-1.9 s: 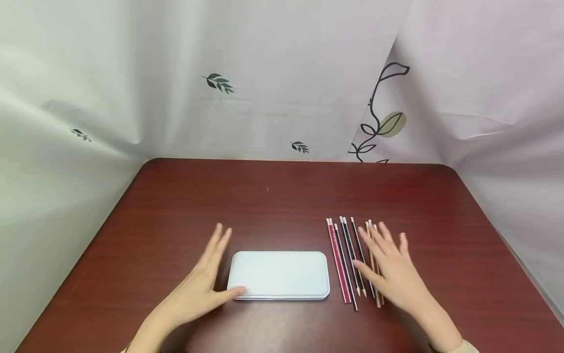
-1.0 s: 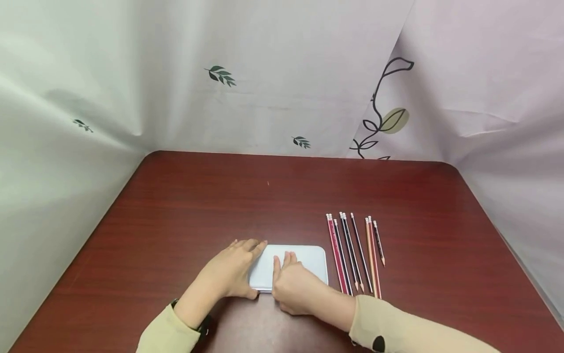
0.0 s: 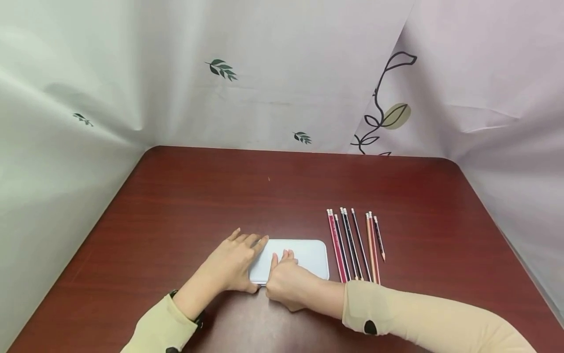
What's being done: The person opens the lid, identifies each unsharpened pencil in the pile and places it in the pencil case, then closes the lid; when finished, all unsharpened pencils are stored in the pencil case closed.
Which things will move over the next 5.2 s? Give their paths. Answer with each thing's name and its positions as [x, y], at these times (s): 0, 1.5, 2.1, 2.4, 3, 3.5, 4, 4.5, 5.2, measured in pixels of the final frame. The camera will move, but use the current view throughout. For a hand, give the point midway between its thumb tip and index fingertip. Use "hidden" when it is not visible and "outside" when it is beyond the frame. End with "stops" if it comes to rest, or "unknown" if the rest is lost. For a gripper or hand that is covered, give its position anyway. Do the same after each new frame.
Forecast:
pale blue pencil case: [280, 262] [281, 263] [282, 263] [279, 262] [280, 258] [283, 245] stops
left hand: [258, 265] [258, 263] [257, 264] [246, 262] [237, 252] [241, 260] [242, 266] stops
right hand: [271, 280] [252, 282] [280, 279] [291, 266] [296, 238] [309, 208] [342, 231] [339, 248] [334, 253]

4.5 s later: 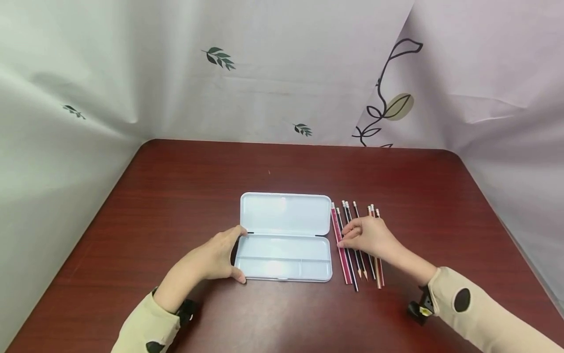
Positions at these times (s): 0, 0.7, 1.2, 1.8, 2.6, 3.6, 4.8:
red unsharpened pencil: [339, 243] [337, 246] [339, 235] [315, 212] [287, 242] [285, 257] [285, 257]
right hand: [338, 243] [333, 248] [335, 239] [313, 223] [299, 252] [314, 248] [345, 257]

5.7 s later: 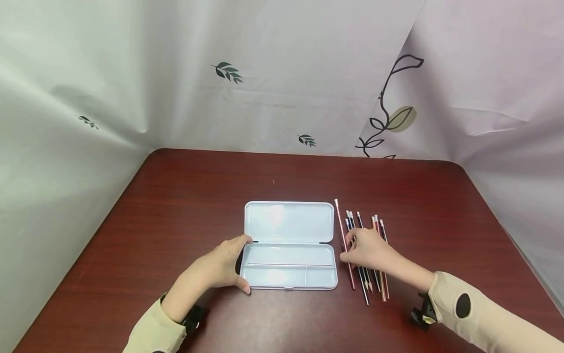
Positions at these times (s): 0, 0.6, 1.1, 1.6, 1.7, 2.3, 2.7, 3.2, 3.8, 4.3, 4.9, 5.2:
red unsharpened pencil: [345, 244] [328, 221] [300, 242] [290, 259] stops
dark blue unsharpened pencil: [357, 262] [357, 262] [357, 262] [357, 262] [357, 262] [357, 262] [357, 262] [358, 262] [353, 263] [350, 260] [334, 218] [313, 221]
right hand: [344, 253] [325, 238] [307, 254] [304, 266] [306, 267] [318, 258] [340, 254] [355, 265] [347, 262] [347, 262] [330, 221] [310, 228]

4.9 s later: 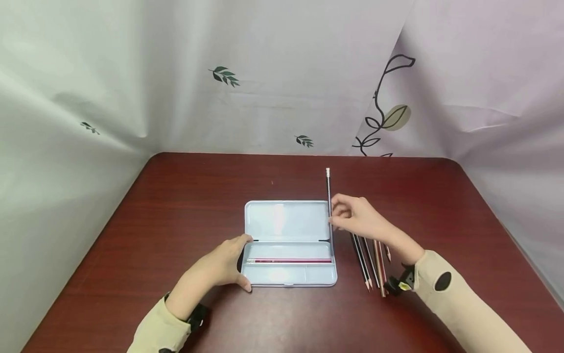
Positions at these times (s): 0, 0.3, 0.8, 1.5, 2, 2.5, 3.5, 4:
dark blue unsharpened pencil: [330, 216] [310, 219] [297, 236] [289, 251] [288, 257] stops
right hand: [327, 219] [308, 227] [296, 241] [291, 255] [297, 251] [327, 247] [362, 240] [360, 242]

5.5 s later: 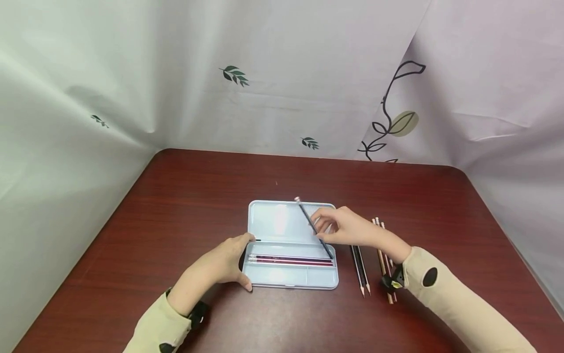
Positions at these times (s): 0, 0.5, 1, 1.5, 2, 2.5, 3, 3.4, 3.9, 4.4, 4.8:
dark striped unsharpened pencil: [315, 228] [292, 250] stops
yellow unsharpened pencil: [382, 260] [382, 260] [382, 260] [382, 260] [382, 260] [383, 261] [375, 260] [373, 256] [375, 234] [332, 214] [313, 228]
right hand: [311, 234] [299, 255] [303, 258] [317, 250] [355, 249] [380, 256] [372, 258] [371, 261] [371, 238] [329, 226] [313, 239]

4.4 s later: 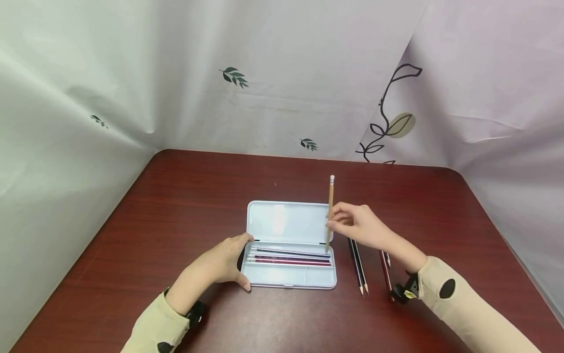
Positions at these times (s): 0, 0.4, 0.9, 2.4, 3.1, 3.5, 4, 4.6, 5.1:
yellow unsharpened pencil: [330, 214] [311, 228] [290, 247] stops
red striped unsharpened pencil: [384, 259] [384, 259] [384, 259] [384, 259] [385, 259] [379, 260] [348, 253] [302, 256] [294, 259]
right hand: [327, 226] [311, 239] [297, 252] [370, 246] [390, 285] [387, 286] [363, 273] [317, 261] [307, 262]

